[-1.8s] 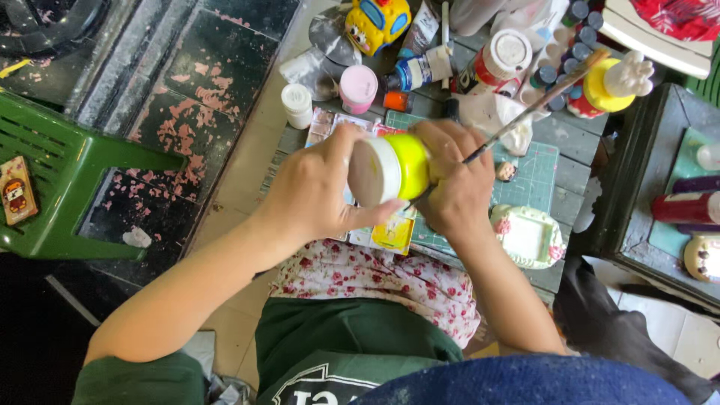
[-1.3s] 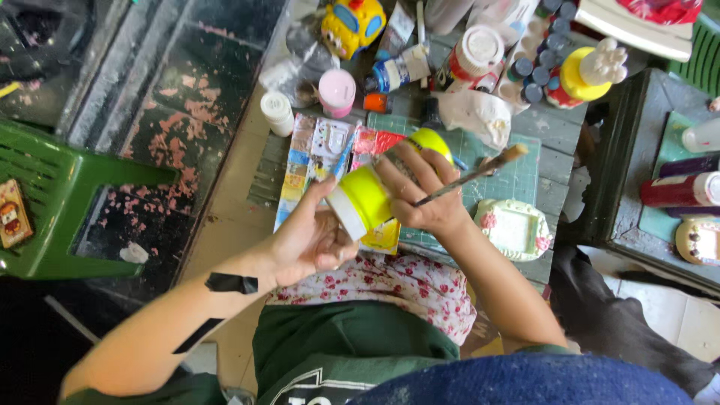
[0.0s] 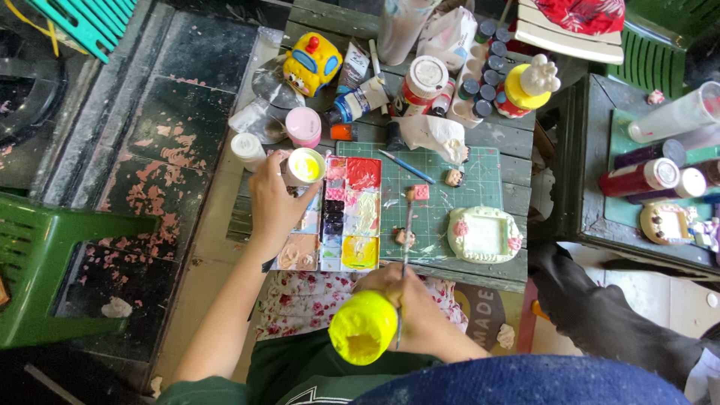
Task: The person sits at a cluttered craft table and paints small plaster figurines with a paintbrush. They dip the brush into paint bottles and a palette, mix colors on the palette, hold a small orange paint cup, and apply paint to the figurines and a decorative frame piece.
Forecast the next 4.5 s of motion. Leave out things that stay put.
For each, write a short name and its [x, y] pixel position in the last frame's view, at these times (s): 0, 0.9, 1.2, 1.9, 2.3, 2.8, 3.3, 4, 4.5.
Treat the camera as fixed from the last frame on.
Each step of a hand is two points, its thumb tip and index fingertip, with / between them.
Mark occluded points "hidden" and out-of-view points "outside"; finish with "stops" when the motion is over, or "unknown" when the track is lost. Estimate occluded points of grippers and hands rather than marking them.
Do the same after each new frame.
neon yellow paint bottle: [368, 323] [239, 319] [245, 289] [285, 278] [290, 280] [285, 280] [258, 276] [241, 284] [253, 286]
white paint bottle lid: [304, 166] [304, 149] stops
long dark-handled paintbrush: [406, 253] [347, 299] [420, 254] [387, 304] [362, 307] [372, 277] [394, 248] [437, 248] [432, 249]
left hand: [321, 180]/[287, 149] [255, 302]/[227, 283] [254, 277]/[221, 264] [278, 267]/[259, 245] [280, 271]/[267, 247] [277, 270]/[261, 250] [258, 268]/[234, 251] [254, 273]/[222, 255] [266, 279]/[239, 259]
right hand: [366, 337]/[366, 305] [334, 313]/[353, 293] [449, 264]/[433, 258] [380, 311]/[386, 297] [338, 307]/[343, 295] [371, 276]/[375, 274] [412, 239]/[411, 240] [469, 246]/[461, 245] [444, 245]/[438, 246]

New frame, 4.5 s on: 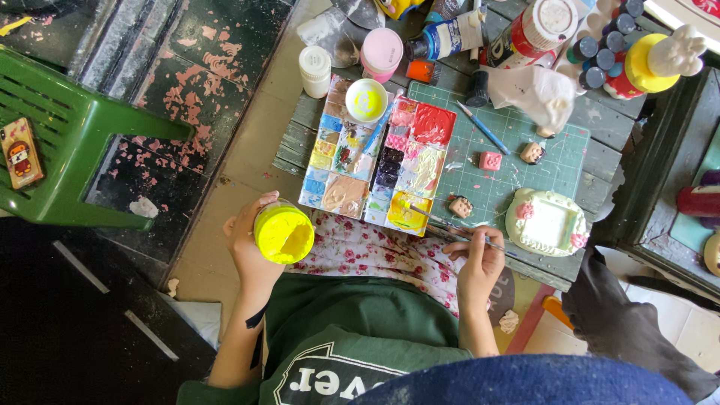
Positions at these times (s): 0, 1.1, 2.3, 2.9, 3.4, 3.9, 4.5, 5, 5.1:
neon yellow paint bottle: [281, 231] [291, 233] [320, 237] [333, 239] [324, 233] [315, 234] stops
long dark-handled paintbrush: [467, 234] [453, 238] [445, 279] [411, 272] [451, 247] [468, 237] [455, 238] [456, 241] [461, 242]
left hand: [294, 227]/[272, 200] [304, 229]/[279, 201] [318, 228]/[305, 202] [309, 229]/[312, 201] [313, 230]/[305, 200] [307, 227]/[294, 200] stops
right hand: [481, 233]/[474, 232] [469, 246]/[468, 242] [460, 281]/[462, 280] [404, 271]/[411, 266] [490, 246]/[486, 244] [482, 237]/[482, 238] [474, 248]/[470, 240] [475, 251]/[472, 245] [487, 257]/[484, 252]

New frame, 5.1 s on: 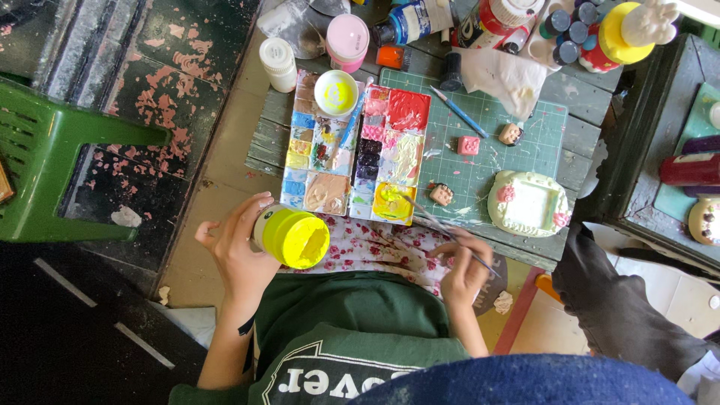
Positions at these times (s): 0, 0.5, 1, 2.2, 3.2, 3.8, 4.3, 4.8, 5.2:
neon yellow paint bottle: [291, 236] [293, 227] [288, 205] [412, 166] [426, 151] [432, 134] [408, 126] outside outside
white paint bottle lid: [336, 92] [336, 92] [350, 113] [466, 174] [477, 146] [486, 126] [459, 109] outside outside
long dark-handled paintbrush: [446, 231] [432, 121] [425, 73] [537, 139] [531, 113] [526, 107] [503, 65] [530, 29] [424, 77]
left hand: [281, 228]/[268, 202] [280, 221]/[267, 195] [283, 202]/[261, 174] [386, 170]/[406, 127] [419, 190]/[420, 127] [423, 166]/[431, 105] [413, 165]/[414, 102] [418, 23]/outside outside
right hand: [472, 243]/[469, 238] [371, 139]/[394, 117] [345, 141]/[373, 92] [446, 196]/[490, 169] [468, 131]/[483, 138] [467, 111]/[499, 118] [440, 98]/[477, 101] [411, 56]/[454, 44] [393, 130]/[396, 113]

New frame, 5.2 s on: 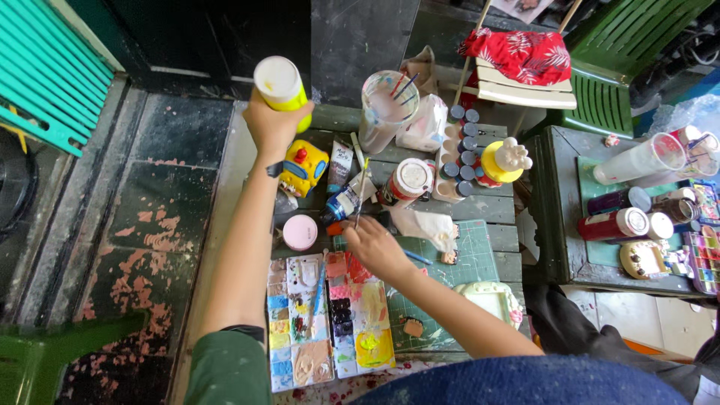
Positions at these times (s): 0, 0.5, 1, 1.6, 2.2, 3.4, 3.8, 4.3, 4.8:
white paint bottle lid: [277, 78] [290, 95] [283, 79] [283, 79] [283, 79] hidden hidden hidden hidden
long dark-handled paintbrush: [361, 197] [382, 199] [384, 246] [395, 284] [499, 229] [424, 381] [419, 387] [421, 385] [450, 357]
small orange paint cup: [335, 228] [340, 232] [323, 324] [350, 380] [380, 350] [348, 365] [351, 365] [354, 364] [341, 356]
small black paint cup cap: hidden hidden [354, 284] [365, 332] [454, 255] [461, 233] stops
left hand: [325, 83]/[280, 54] [322, 102]/[267, 57] [342, 311]/[340, 290] [359, 349]/[346, 322] [361, 327]/[378, 335] [352, 338]/[343, 310] [347, 342]/[341, 314] [343, 345]/[342, 317] [334, 341]/[329, 312]
right hand: [350, 244]/[348, 231] [352, 252]/[356, 243] [356, 301]/[382, 283] [369, 348]/[400, 328] [453, 276]/[457, 248] [459, 395]/[453, 385] [416, 384]/[413, 383] [416, 377]/[410, 373] [477, 358]/[466, 350]

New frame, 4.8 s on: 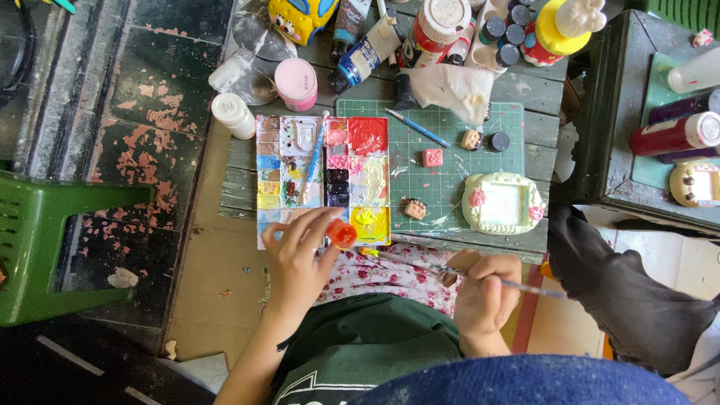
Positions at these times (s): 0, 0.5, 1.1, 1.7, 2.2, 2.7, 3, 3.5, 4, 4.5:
long dark-handled paintbrush: [461, 272] [432, 243] [417, 243] [419, 253] [419, 255] [419, 248] [421, 244] [421, 252] stops
small orange paint cup: [341, 234] [313, 247] [337, 245] stops
left hand: [340, 243]/[337, 211] [326, 254]/[314, 232] [343, 255]/[333, 233] [343, 255]/[330, 232] [342, 254]/[331, 232] [343, 253]/[331, 232] [343, 254]/[331, 232] [343, 253]/[327, 233] stops
right hand: [492, 276]/[480, 268] [459, 246]/[450, 245] [438, 248]/[430, 245] [429, 254]/[424, 250] [427, 252]/[422, 248] [431, 250]/[425, 247] [432, 250]/[427, 248] [430, 252]/[424, 250] [425, 250]/[421, 247] [420, 253]/[418, 249]

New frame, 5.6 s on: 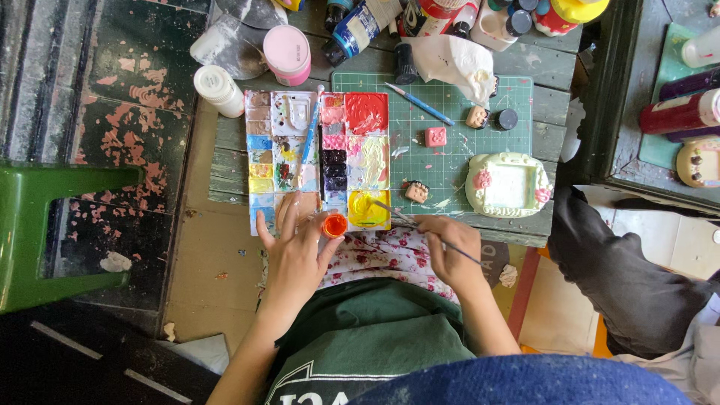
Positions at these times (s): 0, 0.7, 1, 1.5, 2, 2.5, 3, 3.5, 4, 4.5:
right hand: [425, 233]/[424, 231] [419, 237]/[417, 233] [422, 238]/[421, 233] [428, 234]/[427, 231] [442, 226]/[433, 222] [424, 238]/[416, 237] [431, 239]/[427, 239] [431, 242]/[426, 240] [437, 228]/[425, 228] [440, 225]/[432, 223]

